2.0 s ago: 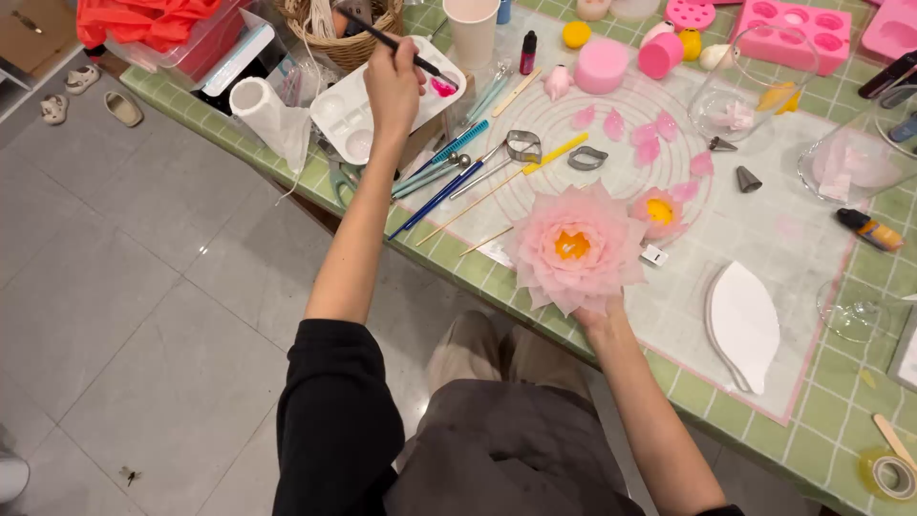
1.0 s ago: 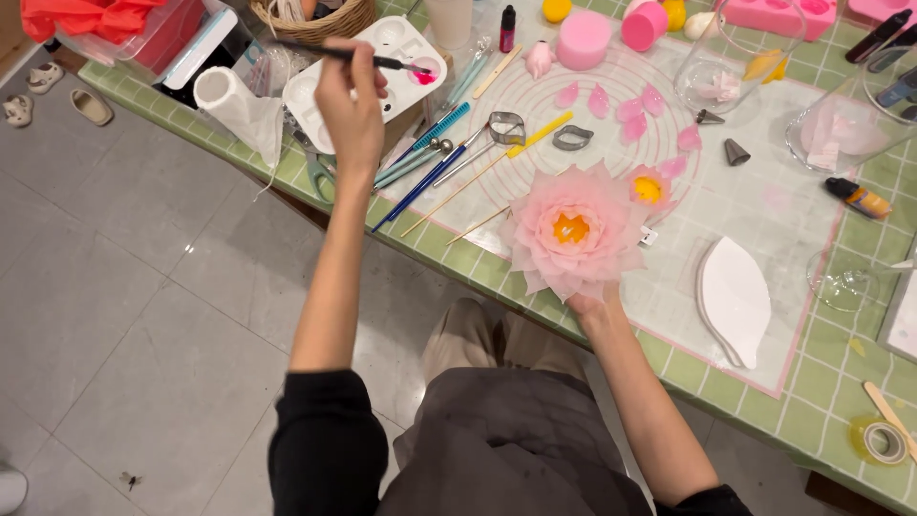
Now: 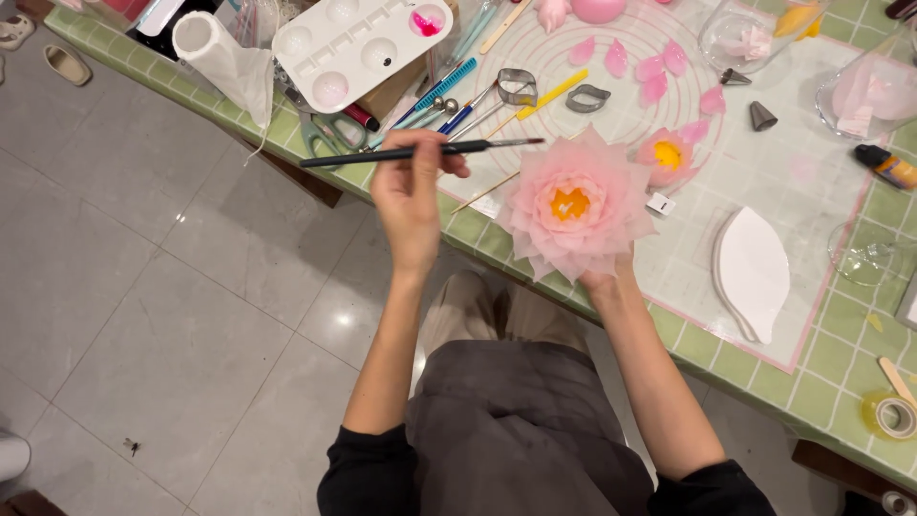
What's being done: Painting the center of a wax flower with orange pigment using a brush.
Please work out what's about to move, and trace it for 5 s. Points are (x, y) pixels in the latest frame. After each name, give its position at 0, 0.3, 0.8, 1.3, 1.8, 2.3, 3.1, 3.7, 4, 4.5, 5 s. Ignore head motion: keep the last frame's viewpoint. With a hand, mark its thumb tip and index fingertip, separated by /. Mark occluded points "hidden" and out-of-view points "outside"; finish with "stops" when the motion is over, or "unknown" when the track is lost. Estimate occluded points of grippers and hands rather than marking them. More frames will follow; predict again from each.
black-handled paintbrush: (421, 151) (382, 129) (324, 83) (343, 203) (418, 323) (477, 303) (500, 301) (485, 302) (486, 302) (482, 303) (494, 310)
large pink wax flower: (575, 206) (551, 153) (507, 107) (539, 205) (562, 274) (584, 242) (589, 241) stops
left hand: (429, 142)/(440, 144) (378, 128)/(387, 117) (321, 73)/(332, 75) (340, 195)/(350, 191) (451, 312)/(447, 301) (509, 291)/(504, 285) (532, 290)/(526, 284) (519, 290)/(515, 285) (518, 289)/(514, 284) (513, 287)/(509, 284) (525, 294)/(521, 291)
right hand: (609, 175)/(565, 158) (582, 131)/(539, 113) (525, 79)/(483, 73) (536, 185)/(509, 186) (555, 247)/(529, 239) (597, 229)/(566, 218) (610, 226)/(575, 219) (597, 229)/(572, 219) (603, 231)/(576, 222) (650, 259)/(623, 249) (667, 292)/(636, 280)

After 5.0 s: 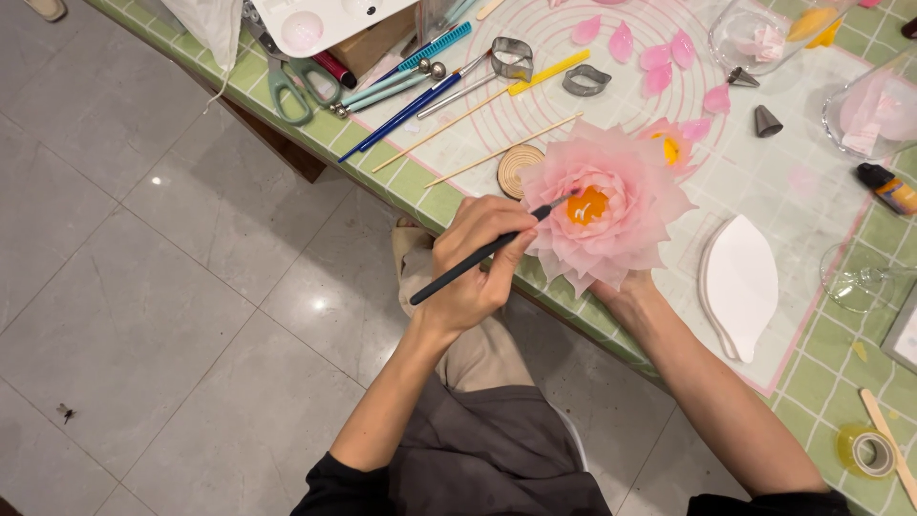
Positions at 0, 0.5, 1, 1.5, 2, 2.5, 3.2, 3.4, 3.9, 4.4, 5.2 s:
black-handled paintbrush: (496, 245) (503, 241) (506, 233) (514, 234) (513, 242) (503, 248) (513, 257) (523, 254) (514, 258) (503, 264) (517, 264)
left hand: (531, 231)/(528, 226) (539, 235)/(536, 227) (545, 226)/(541, 221) (551, 227)/(545, 221) (545, 235)/(540, 229) (539, 235)/(536, 229) (544, 239)/(538, 229) (550, 243)/(546, 232) (544, 242)/(538, 232) (537, 247)/(532, 243) (549, 258)/(546, 248)
right hand: (670, 268)/(640, 253) (667, 284)/(635, 268) (666, 298)/(633, 280) (658, 303)/(623, 283) (645, 227)/(604, 208) (631, 185)/(586, 166) (628, 185)/(587, 170) (628, 193)/(587, 177) (632, 190)/(590, 172) (630, 194)/(591, 174) (664, 281)/(634, 261)

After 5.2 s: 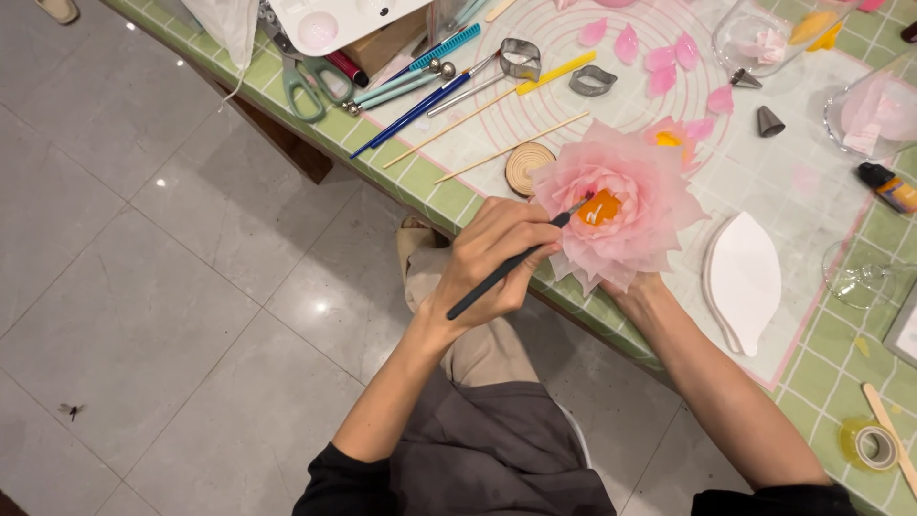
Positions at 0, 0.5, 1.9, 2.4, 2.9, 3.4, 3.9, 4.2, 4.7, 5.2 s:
black-handled paintbrush: (521, 254) (529, 250) (572, 237) (551, 240) (523, 227) (524, 226) (524, 246) (518, 237) (481, 234) (456, 281)
large pink wax flower: (612, 206) (610, 203) (608, 203) (609, 204) (607, 203) (606, 203) (606, 203) (608, 203) (610, 199) (596, 240)
left hand: (553, 248)/(550, 238) (559, 241)/(557, 227) (595, 231)/(586, 212) (578, 233)/(572, 218) (562, 223)/(561, 215) (560, 219)/(555, 210) (557, 238)/(553, 232) (556, 232)/(547, 230) (524, 220)/(522, 220) (495, 267)/(491, 252)
right hand: (664, 276)/(635, 257) (654, 289)/(628, 270) (613, 182)/(596, 165) (630, 182)/(597, 162) (628, 179)/(591, 166) (626, 181)/(595, 167) (627, 179)/(597, 167) (633, 179)/(594, 168) (624, 198)/(570, 187) (630, 231)/(592, 205)

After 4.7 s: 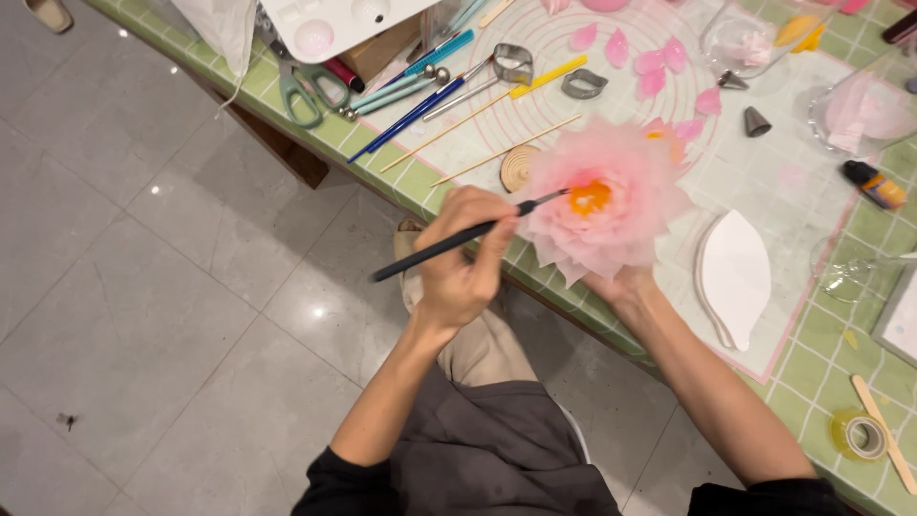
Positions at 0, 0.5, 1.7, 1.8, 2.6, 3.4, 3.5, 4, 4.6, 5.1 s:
black-handled paintbrush: (471, 234) (448, 280) (520, 266) (521, 266) (502, 249) (546, 227) (540, 222) (521, 231) (551, 244) (541, 254)
large pink wax flower: (599, 199) (587, 240) stops
left hand: (514, 219)/(511, 219) (486, 266)/(482, 251) (558, 252)/(552, 245) (559, 250)/(553, 242) (542, 234)/(538, 230) (579, 228)/(567, 223) (571, 225)/(559, 224) (563, 224)/(551, 225) (579, 239)/(576, 231) (576, 243)/(571, 243)
right hand: (613, 198)/(560, 187) (620, 230)/(582, 206) (630, 244)/(605, 210) (629, 241)/(604, 208) (625, 232)/(596, 202) (624, 231)/(597, 200) (624, 233)/(596, 196) (623, 222)/(593, 197) (634, 243)/(600, 203) (633, 240)/(601, 202)

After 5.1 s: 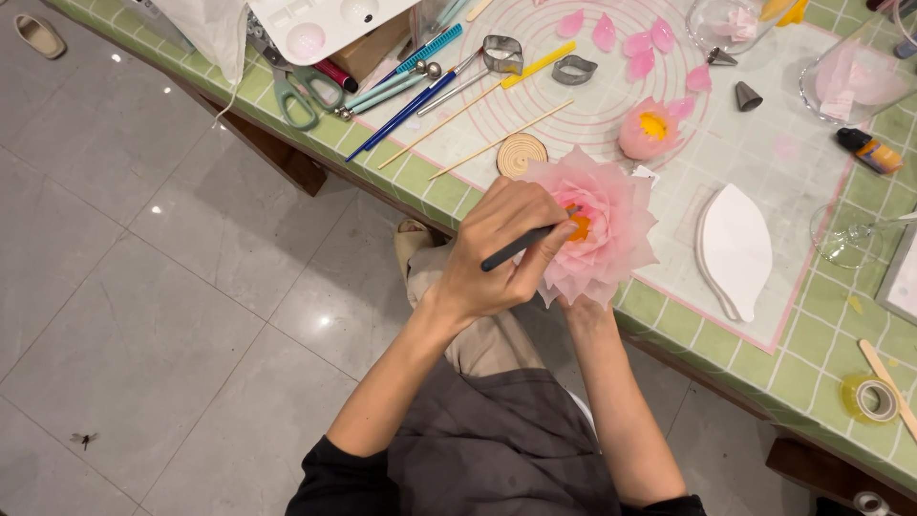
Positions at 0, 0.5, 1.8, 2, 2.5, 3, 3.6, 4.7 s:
black-handled paintbrush: (532, 238) (533, 238) (516, 236) (531, 237) (529, 244) (552, 230) (553, 189) (556, 179)
left hand: (565, 225)/(560, 226) (560, 231)/(553, 233) (561, 223)/(551, 225) (571, 229)/(564, 231) (567, 235)/(558, 239) (587, 226)/(580, 228) (587, 200)/(577, 202) (591, 195)/(575, 201)
right hand: (624, 224)/(590, 190) (623, 226)/(590, 192) (614, 215)/(585, 189) (621, 216)/(592, 188) (631, 218)/(598, 183) (616, 212)/(583, 189) (604, 193)/(567, 183) (599, 199)/(574, 182)

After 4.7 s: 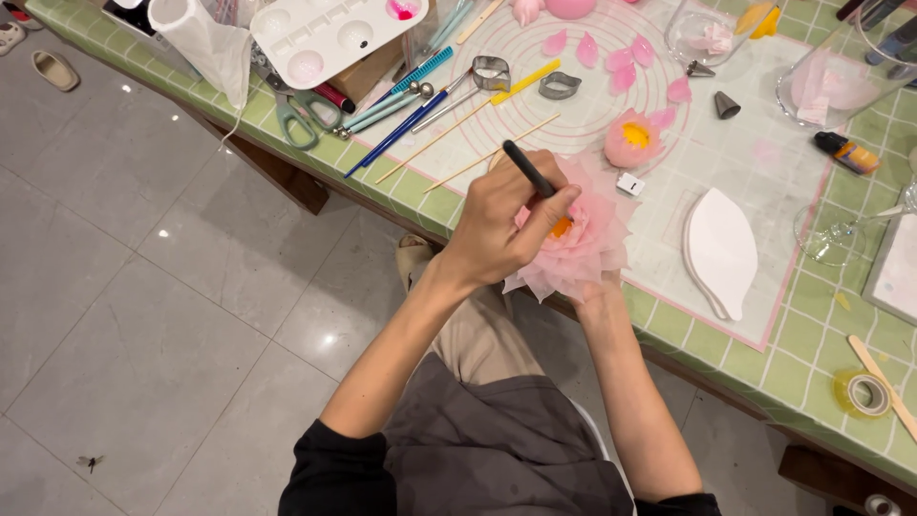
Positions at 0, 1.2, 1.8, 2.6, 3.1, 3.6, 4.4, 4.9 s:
black-handled paintbrush: (539, 181) (561, 256) (529, 251) (548, 199) (547, 186) (528, 215) (524, 224) (514, 215)
left hand: (572, 194)/(558, 201) (551, 249)/(573, 238) (564, 236)/(551, 230) (575, 202)/(556, 211) (577, 194)/(562, 200) (563, 213)/(552, 218) (561, 212)/(550, 217) (555, 208)/(548, 214)

